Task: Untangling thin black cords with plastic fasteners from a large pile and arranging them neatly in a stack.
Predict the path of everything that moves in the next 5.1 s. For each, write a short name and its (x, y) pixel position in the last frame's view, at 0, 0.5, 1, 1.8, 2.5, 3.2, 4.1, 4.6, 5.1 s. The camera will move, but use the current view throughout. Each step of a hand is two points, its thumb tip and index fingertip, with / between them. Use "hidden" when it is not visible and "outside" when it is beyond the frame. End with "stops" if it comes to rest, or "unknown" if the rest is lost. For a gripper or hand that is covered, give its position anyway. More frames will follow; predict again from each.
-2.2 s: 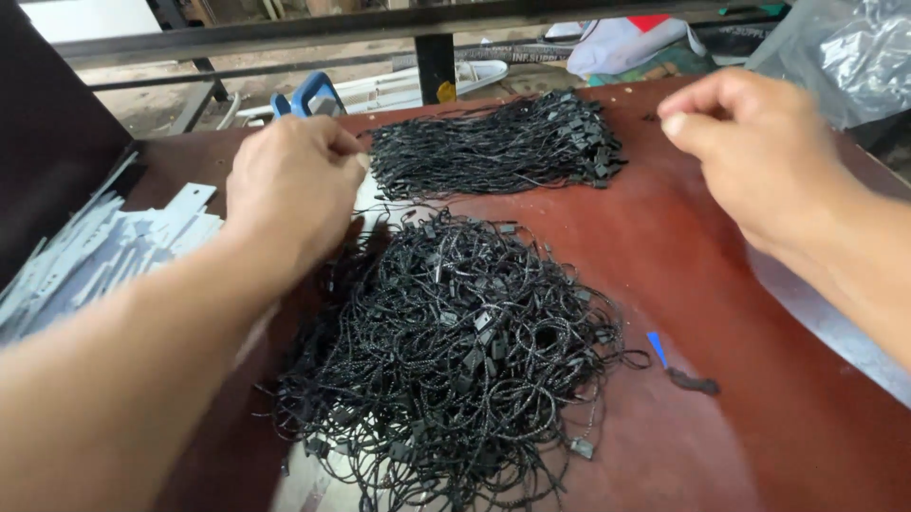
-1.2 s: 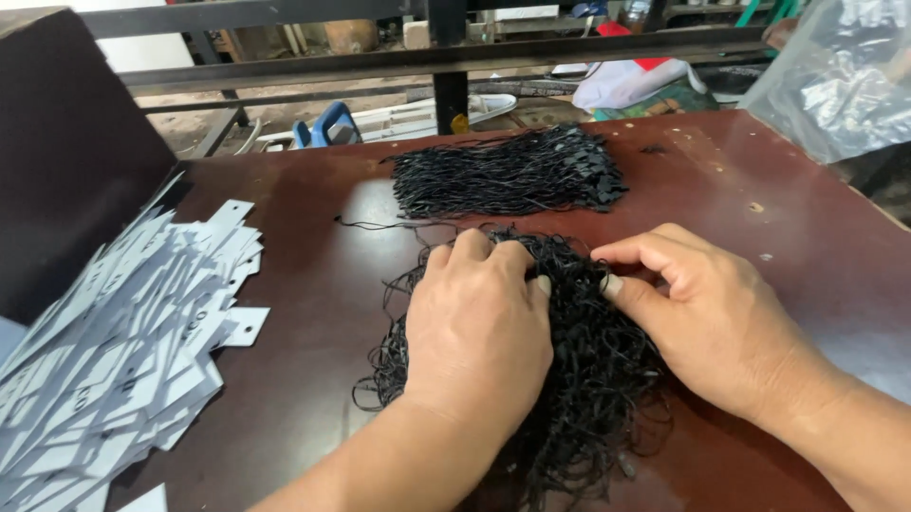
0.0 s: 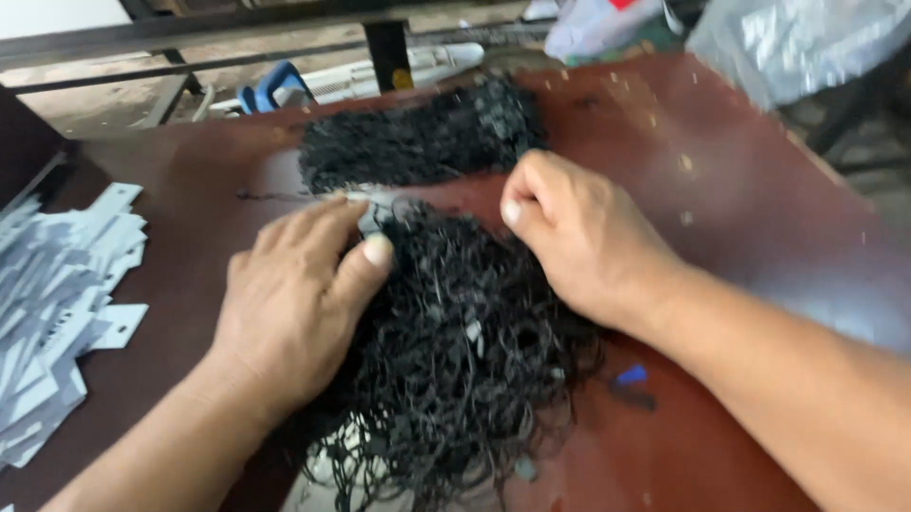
tangled pile of black cords: (448, 348) (452, 347) (472, 336) (448, 343) (448, 343) (448, 343) (448, 343) (459, 341) (463, 349)
black cord with plastic fastener: (501, 230) (518, 223) (521, 232) (462, 209) (464, 162) (421, 126) hidden hidden hidden
left hand: (381, 245)/(364, 207) (393, 261)/(375, 217) (390, 263)/(380, 228) (369, 222)/(367, 186) (320, 182)/(329, 216) (305, 141)/(313, 151) (330, 217)/(350, 218) (379, 266)/(372, 265) (378, 268)/(371, 267)
right hand: (516, 206)/(523, 218) (533, 202)/(507, 197) (534, 204)/(535, 205) (548, 196)/(542, 187) (604, 130)/(598, 129) (532, 112)/(532, 114) (538, 227)/(524, 217) (486, 222)/(467, 220) (495, 232)/(501, 232)

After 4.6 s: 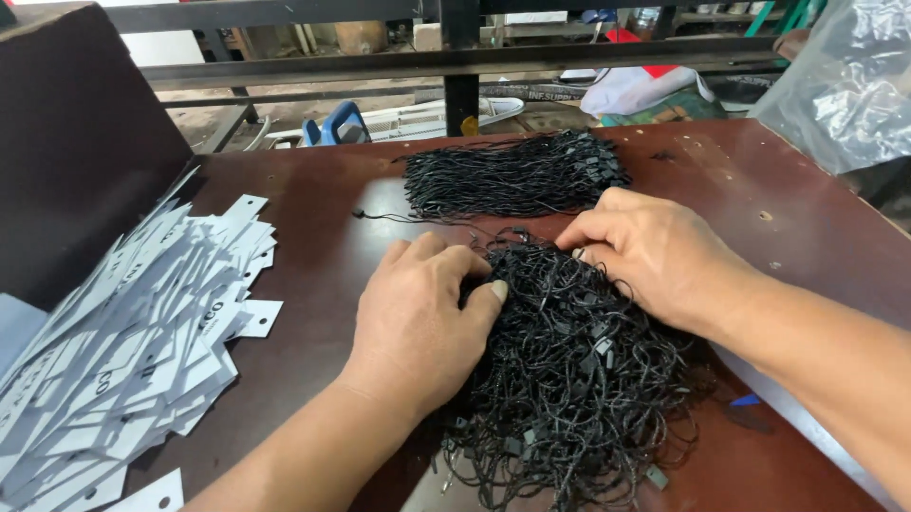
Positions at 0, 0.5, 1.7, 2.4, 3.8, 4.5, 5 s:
black cord with plastic fastener: hidden (584, 264) (596, 252) (594, 253) (579, 175) (596, 176) (586, 214)
left hand: (498, 284)/(483, 284) (499, 285)/(483, 285) (493, 282)/(484, 283) (495, 283)/(484, 284) (541, 197)/(535, 222) (550, 160)/(545, 178) (515, 212)/(524, 238)
right hand: (584, 254)/(563, 250) (592, 263)/(597, 264) (627, 243)/(615, 248) (625, 245)/(610, 245) (611, 135)/(606, 139) (660, 168)/(646, 178) (663, 210)/(651, 231)

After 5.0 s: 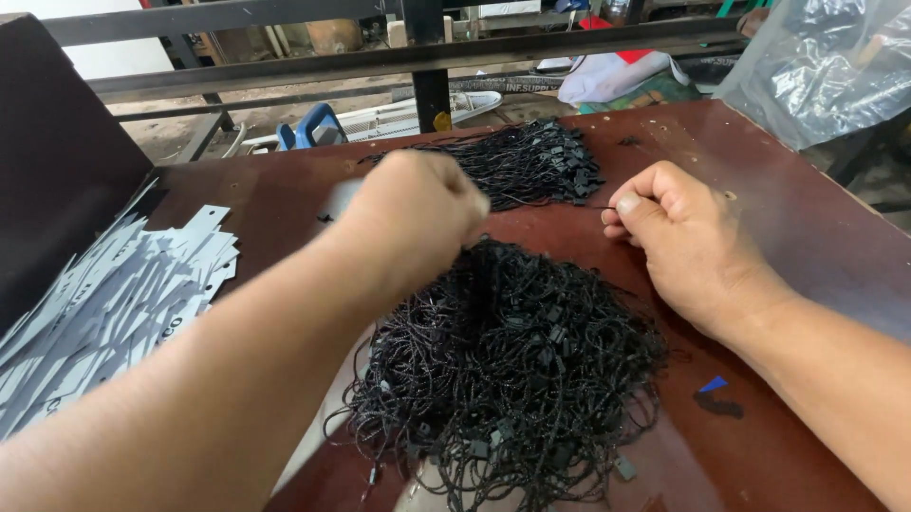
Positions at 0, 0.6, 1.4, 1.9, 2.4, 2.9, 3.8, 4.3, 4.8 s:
black cord with plastic fastener: (548, 205) (543, 163) (529, 182) (549, 195) (552, 235) (579, 220) (562, 160) (549, 217) (552, 232)
left hand: (474, 207)/(484, 233) (464, 123)/(474, 95) (445, 166)/(436, 173) (464, 168)/(463, 192) (427, 260)/(448, 274) (548, 235)/(494, 120) (482, 102)/(475, 133) (415, 222)/(418, 227) (451, 238)/(441, 248)
right hand: (626, 196)/(615, 217) (625, 198)/(613, 221) (628, 203)/(616, 222) (642, 190)/(625, 206) (636, 194)/(623, 211) (601, 193)/(595, 196) (647, 186)/(633, 193) (645, 189)/(631, 196) (652, 182)/(638, 193)

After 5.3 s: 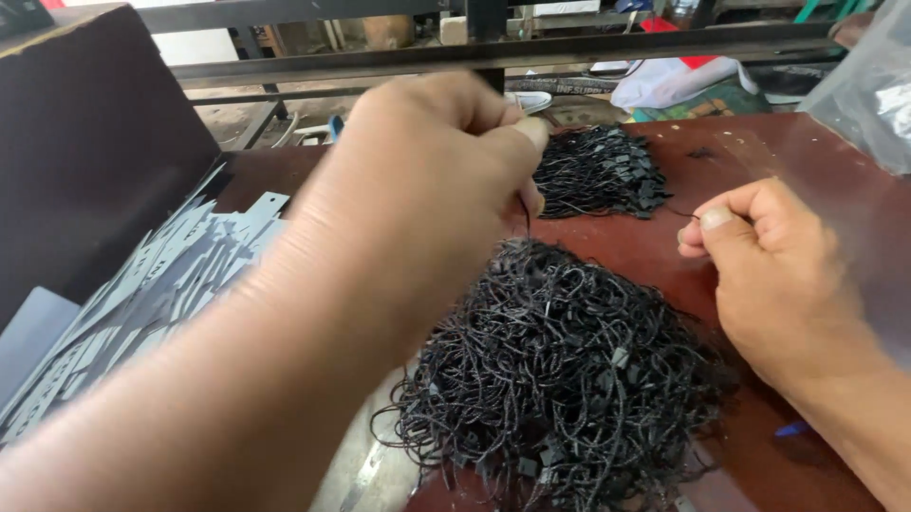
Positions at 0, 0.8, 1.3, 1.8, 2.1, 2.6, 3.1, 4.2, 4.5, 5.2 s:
black cord with plastic fastener: (619, 185) (659, 251) (649, 186) (598, 210) (603, 218) (603, 210) (579, 187) (601, 161) (584, 139) (585, 218)
left hand: (533, 122)/(515, 161) (576, 274)/(550, 321) (551, 193)/(596, 197) (459, 218)/(479, 180) (465, 233)/(482, 238) (474, 216)/(496, 210) (410, 156)/(431, 170) (539, 147)/(551, 110) (553, 143)/(564, 102) (566, 231)/(571, 245)
right hand: (717, 213)/(697, 230) (754, 207)/(729, 217) (750, 210)/(728, 220) (754, 205)/(731, 219) (751, 210)/(728, 221) (746, 213)/(724, 224) (745, 212)/(722, 224) (668, 177)/(654, 169) (613, 166)/(574, 150) (592, 226)/(600, 257)

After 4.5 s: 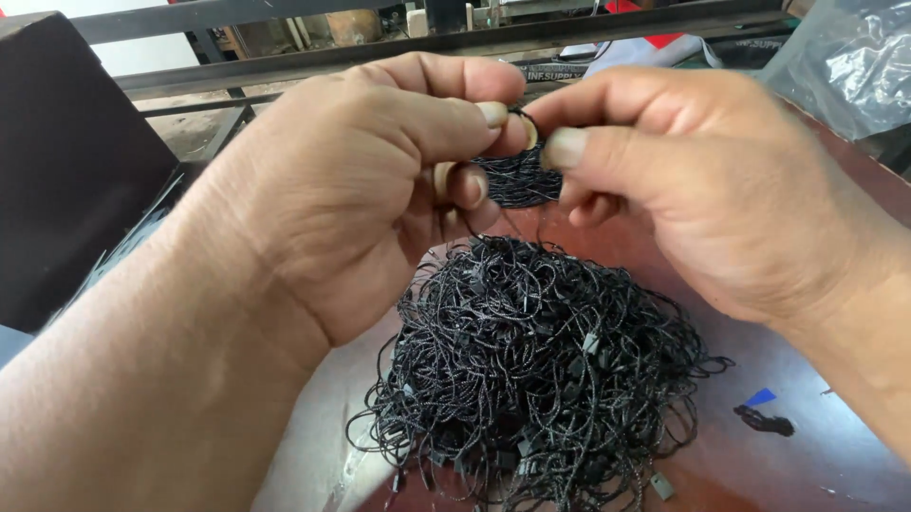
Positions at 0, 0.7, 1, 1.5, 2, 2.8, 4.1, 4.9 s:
black cord with plastic fastener: (531, 125) (542, 206) (551, 204) (568, 212) (580, 205) (599, 96) (547, 169) (510, 125)
left hand: (498, 132)/(506, 89) (523, 220)/(529, 234) (481, 184)/(496, 208) (562, 221)/(551, 245) (550, 200)/(529, 240) (534, 131)/(522, 189) (412, 180)/(396, 220) (401, 142)/(403, 160)
right hand: (564, 151)/(526, 137) (551, 213)/(562, 244) (579, 210)/(564, 230) (578, 182)/(562, 197) (600, 149)/(586, 176) (662, 21)/(628, 57) (687, 151)/(688, 143) (622, 111)/(623, 112)

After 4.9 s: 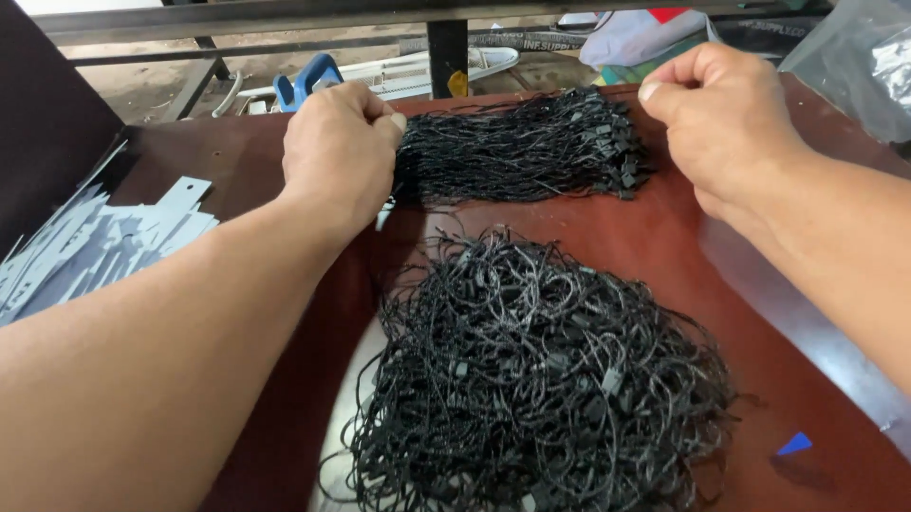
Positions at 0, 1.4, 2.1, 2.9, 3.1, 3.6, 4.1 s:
tangled pile of black cords: (538, 384) (548, 386) (555, 393) (574, 393) (564, 391) (575, 422) (575, 422)
black cord with plastic fastener: hidden hidden hidden hidden (495, 267) (513, 246) (541, 248)
left hand: (391, 118)/(392, 140) (515, 320)/(497, 283) (547, 278)/(523, 253) (526, 269)/(493, 232) (476, 281)/(474, 277) (485, 253)/(497, 253) (520, 258)/(542, 207)
right hand: (647, 96)/(649, 97) (640, 313)/(611, 280) (593, 273)/(589, 269) (665, 252)/(643, 223) (652, 283)/(649, 296) (695, 259)/(679, 251) (559, 246)/(533, 230)

